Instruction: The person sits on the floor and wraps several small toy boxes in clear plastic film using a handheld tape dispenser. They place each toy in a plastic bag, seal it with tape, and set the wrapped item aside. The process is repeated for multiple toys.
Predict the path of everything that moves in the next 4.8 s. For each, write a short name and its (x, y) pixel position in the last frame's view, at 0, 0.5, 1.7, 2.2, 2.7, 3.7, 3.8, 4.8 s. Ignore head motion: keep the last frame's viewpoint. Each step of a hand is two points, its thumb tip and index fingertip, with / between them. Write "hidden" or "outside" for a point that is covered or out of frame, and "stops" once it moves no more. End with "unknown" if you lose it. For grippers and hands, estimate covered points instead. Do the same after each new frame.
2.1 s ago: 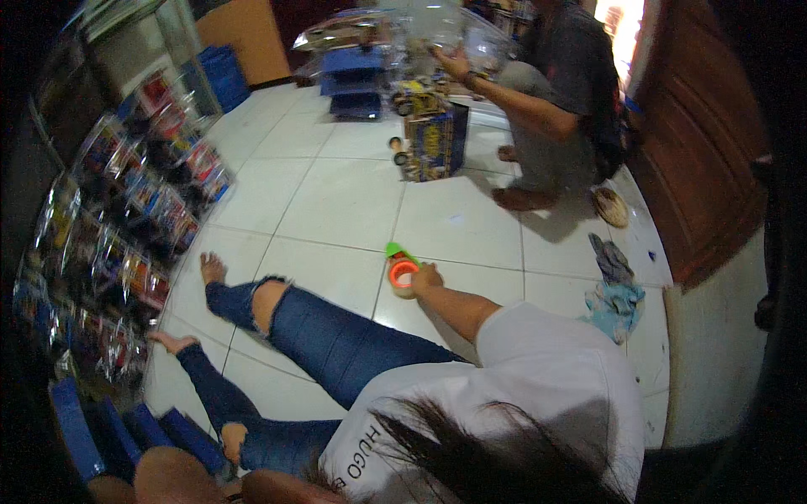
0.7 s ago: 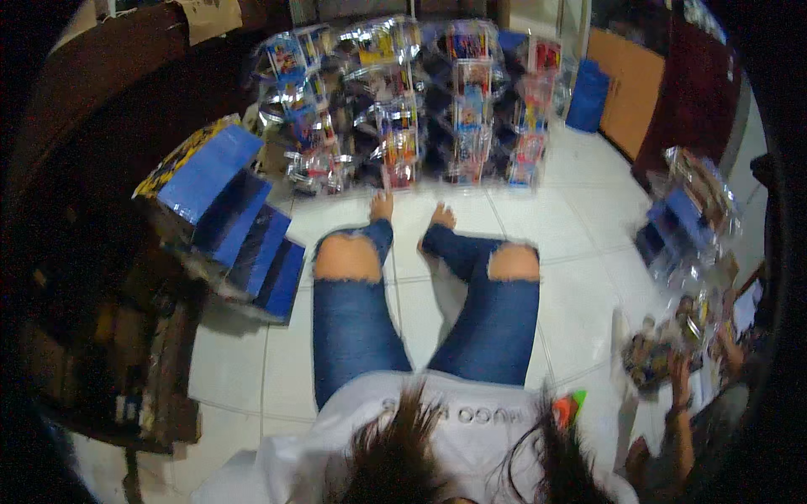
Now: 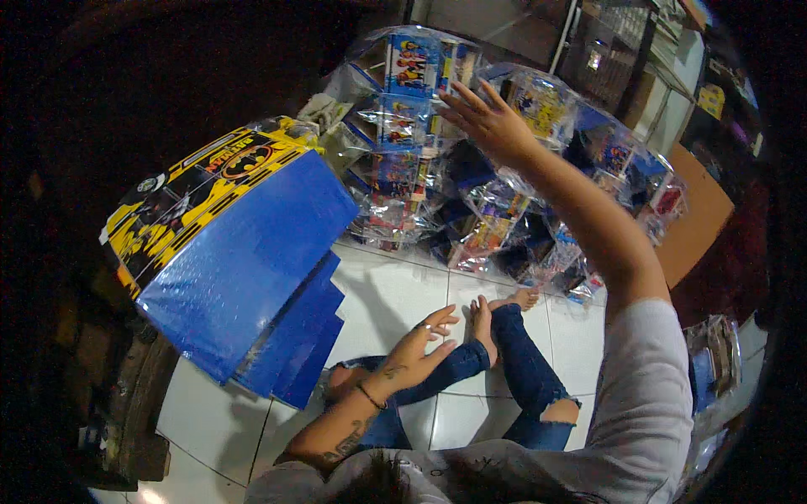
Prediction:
blue cartoon toy truck in clear plastic bag: (410, 66) (408, 67) (478, 43) (525, 384) (593, 429) (532, 382) (530, 379) (518, 381)
left hand: (450, 347)/(450, 309) (443, 284)/(423, 257) (509, 113)/(450, 95) (500, 346)/(492, 312) (421, 393)/(412, 396) (435, 320)/(456, 317) (429, 315)/(451, 313) (406, 329)/(431, 321)
right hand: (482, 135)/(451, 112) (461, 75)/(445, 71) (629, 47)/(628, 42) (636, 153)/(639, 155) (724, 294)/(720, 274) (578, 368)/(571, 337) (584, 358)/(579, 336) (552, 394)/(570, 350)

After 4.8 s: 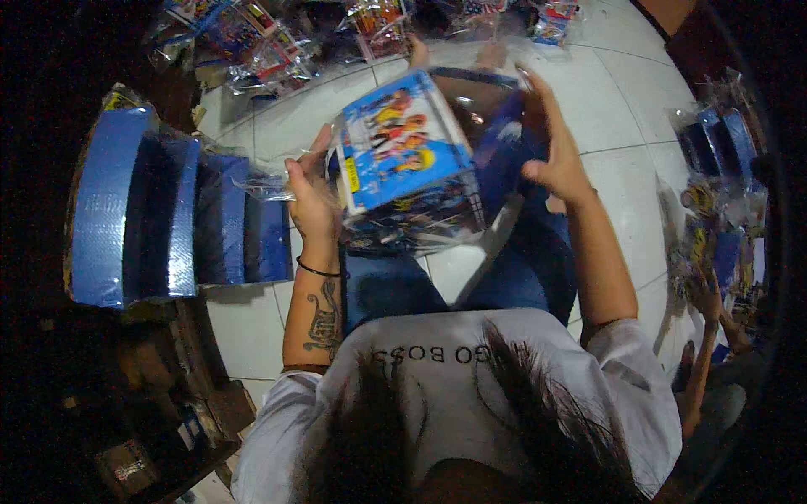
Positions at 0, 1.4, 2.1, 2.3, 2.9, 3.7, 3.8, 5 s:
green and orange tape dispenser: (603, 346) (603, 346) (603, 346) (603, 346) (674, 220) (469, 130) (509, 197) (590, 271)
blue cartoon toy truck in clear plastic bag: (422, 157) (442, 180) (452, 174) (464, 167) (456, 183) (428, 193) (427, 187) (450, 178)
left hand: (289, 160)/(326, 133) (516, 239)/(460, 154) (493, 236)/(484, 186) (475, 228)/(469, 195) (494, 244)/(485, 219) (494, 237)/(486, 215) (495, 242)/(491, 219) (307, 203)/(325, 192)
right hand: (518, 162)/(526, 93) (519, 155)/(480, 132) (549, 189)/(535, 151) (651, 269)/(673, 257) (678, 240)/(682, 219) (487, 94)/(444, 44) (564, 174)/(534, 107) (583, 255)/(609, 247)

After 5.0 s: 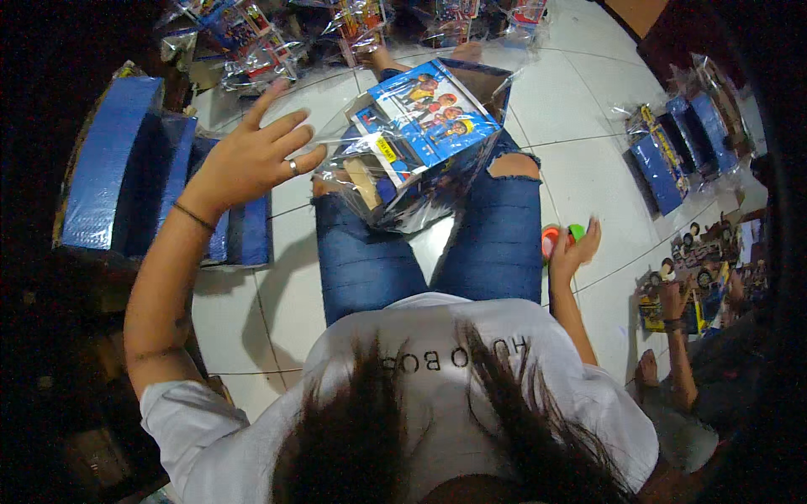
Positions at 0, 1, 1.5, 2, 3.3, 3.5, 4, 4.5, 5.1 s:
green and orange tape dispenser: (559, 241) (559, 241) (559, 241) (559, 241) (421, 90) (423, 96) (446, 130) (452, 222) (546, 201)
blue cartoon toy truck in clear plastic bag: (416, 139) (412, 138) (411, 158) (420, 166) (414, 167) (413, 163) (407, 167) (412, 163) (428, 155)
left hand: (292, 160)/(308, 150) (241, 137)/(247, 160) (281, 180)/(275, 181) (424, 147)/(408, 149) (436, 141)/(425, 151) (437, 144)/(429, 150) (433, 146)/(432, 146) (428, 129)/(421, 134) (442, 112)/(423, 127)
right hand: (557, 234)/(582, 225) (537, 115)/(533, 118) (445, 155)/(425, 115) (435, 147)/(440, 140) (442, 71)/(428, 55) (431, 80)/(426, 73) (478, 128)/(472, 100) (465, 234)/(465, 207) (564, 205)/(591, 198)

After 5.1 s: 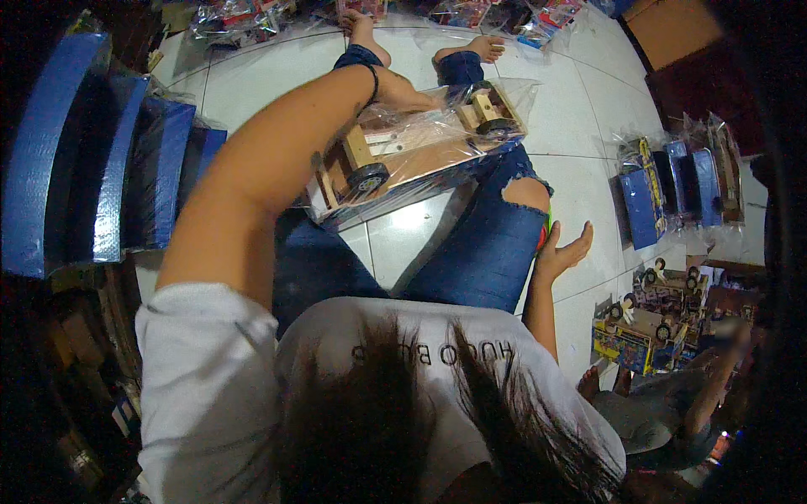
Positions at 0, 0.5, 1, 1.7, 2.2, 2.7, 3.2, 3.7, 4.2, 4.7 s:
green and orange tape dispenser: (545, 232) (545, 232) (545, 232) (545, 232) (545, 232) (545, 232) (614, 183) (418, 239) (585, 243) (556, 236)
blue cartoon toy truck in clear plastic bag: (416, 149) (476, 148) (451, 201) (450, 209) (452, 215) (450, 205) (455, 203) (453, 224) (451, 206) (450, 207)
left hand: (445, 105)/(415, 113) (334, 29)/(389, 94) (407, 193)/(405, 162) (419, 325)/(480, 241) (423, 325)/(492, 258) (426, 320)/(472, 218) (427, 328)/(478, 232) (432, 320)/(481, 233) (417, 327)/(468, 241) (407, 321)/(453, 243)
right hand: (548, 226)/(577, 226) (492, 113)/(465, 113) (488, 75)/(492, 38) (458, 85)/(445, 85) (446, 228)/(427, 185) (565, 218)/(597, 219) (622, 176)/(623, 155) (422, 285)/(403, 225) (621, 252)/(596, 231) (576, 253)/(562, 232)

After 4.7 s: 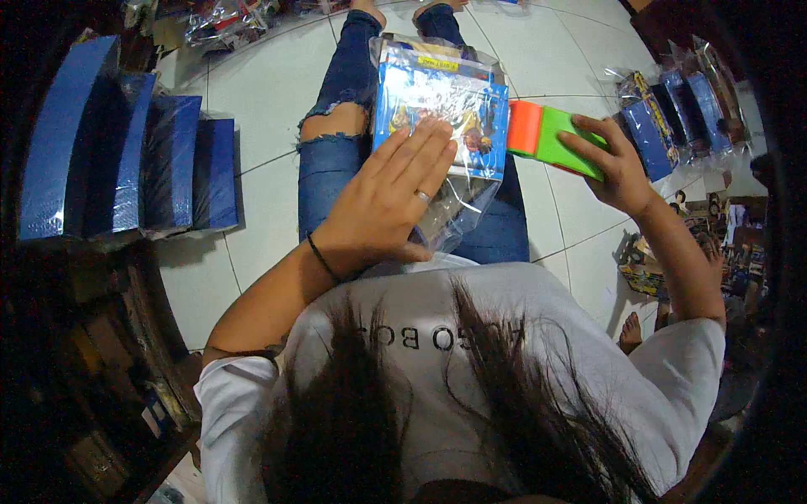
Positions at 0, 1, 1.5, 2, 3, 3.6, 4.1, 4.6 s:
green and orange tape dispenser: (555, 139) (537, 164) stops
blue cartoon toy truck in clear plastic bag: (441, 120) (419, 55) (446, 98) (451, 101) (443, 109) stops
left hand: (424, 249)/(449, 148) outside (416, 25)/(401, 15) (418, 83)/(357, 59) (454, 183)/(427, 54) (449, 188)/(422, 77) (453, 187)/(431, 74) (449, 186)/(406, 64)
right hand: (584, 164)/(561, 136) (483, 3)/(468, 12) (523, 30)/(466, 40) outside (471, 109)/(445, 62) (454, 14)/outside (477, 18)/outside (546, 35)/outside

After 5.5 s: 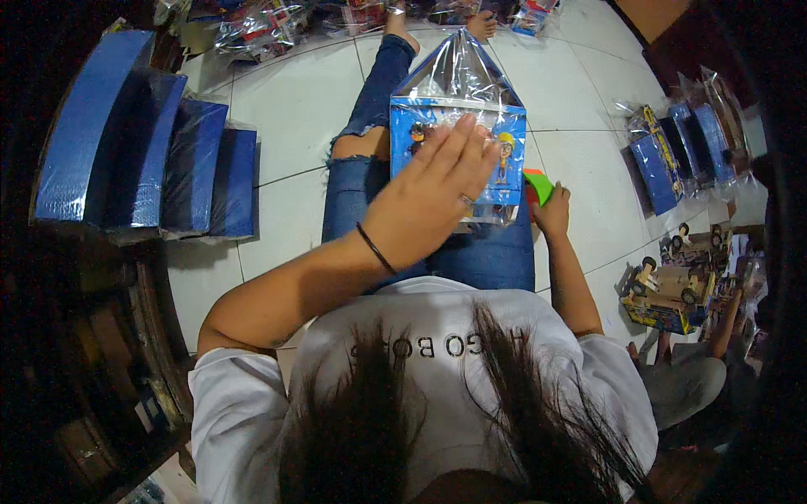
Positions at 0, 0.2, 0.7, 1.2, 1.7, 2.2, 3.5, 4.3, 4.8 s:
green and orange tape dispenser: (537, 188) (592, 151) (362, 131) (558, 114) (567, 129) (551, 211) (548, 205) stops
blue cartoon toy truck in clear plastic bag: (458, 141) (461, 141) (489, 175) (457, 133) (457, 124) (448, 96) (387, 159) (385, 148) (373, 147)
left hand: (463, 214)/(493, 146) (465, 212)/(490, 151) (468, 202)/(481, 152) (467, 199)/(489, 152) (453, 183)/(473, 133) (540, 210)/(526, 162) (470, 235)/(486, 190) (347, 143)/(340, 138) (355, 115)/(350, 109)
right hand: (533, 204)/(549, 188) (607, 151)/(614, 150) (389, 153)/(368, 123) (618, 157)/(571, 121) (590, 152)/(566, 136) (559, 210)/(569, 203) (383, 85)/(374, 103) (391, 99)/(387, 87) (378, 95)/(384, 89)

